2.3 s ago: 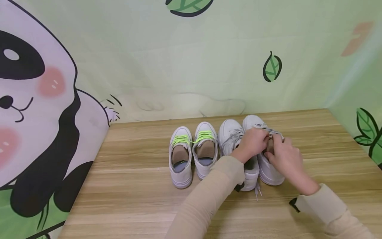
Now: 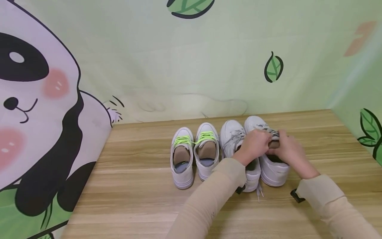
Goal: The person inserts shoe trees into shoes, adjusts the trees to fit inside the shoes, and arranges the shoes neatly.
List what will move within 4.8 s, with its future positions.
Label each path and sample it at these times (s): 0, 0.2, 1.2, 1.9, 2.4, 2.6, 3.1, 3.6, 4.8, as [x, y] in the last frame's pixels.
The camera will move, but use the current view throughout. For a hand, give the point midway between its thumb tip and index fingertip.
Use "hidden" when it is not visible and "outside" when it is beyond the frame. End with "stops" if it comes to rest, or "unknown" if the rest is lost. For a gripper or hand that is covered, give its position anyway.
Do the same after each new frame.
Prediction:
brown shoe tree: [274, 145] [274, 146] [275, 147] [274, 154] stops
left hand: [260, 139] [260, 139] [263, 138] [262, 140] [260, 139] [261, 139] [260, 140] [262, 138] [270, 135]
right hand: [263, 141] [263, 143] [264, 142] [269, 138] [269, 137] [270, 136] [271, 136] [271, 139] [269, 141]

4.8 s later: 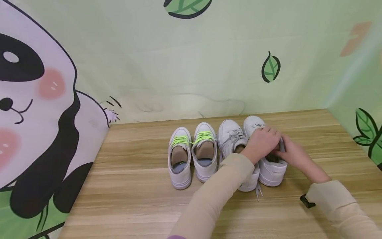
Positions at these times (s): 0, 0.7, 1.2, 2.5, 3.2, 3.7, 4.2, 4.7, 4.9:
left hand: [267, 135] [265, 137] [264, 137] [266, 137] [250, 137] [229, 134] [199, 124] [175, 122] [169, 124]
right hand: [267, 140] [268, 141] [267, 142] [269, 141] [269, 139] [266, 135] [270, 126] [271, 123] [268, 126]

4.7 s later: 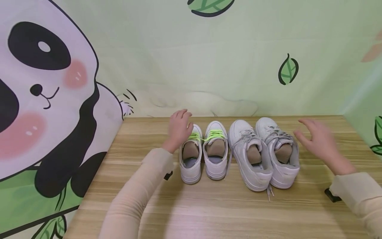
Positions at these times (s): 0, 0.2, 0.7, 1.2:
left hand: [188, 119] [182, 120] [181, 126] [182, 128]
right hand: [286, 125] [282, 128] [273, 135] [269, 136]

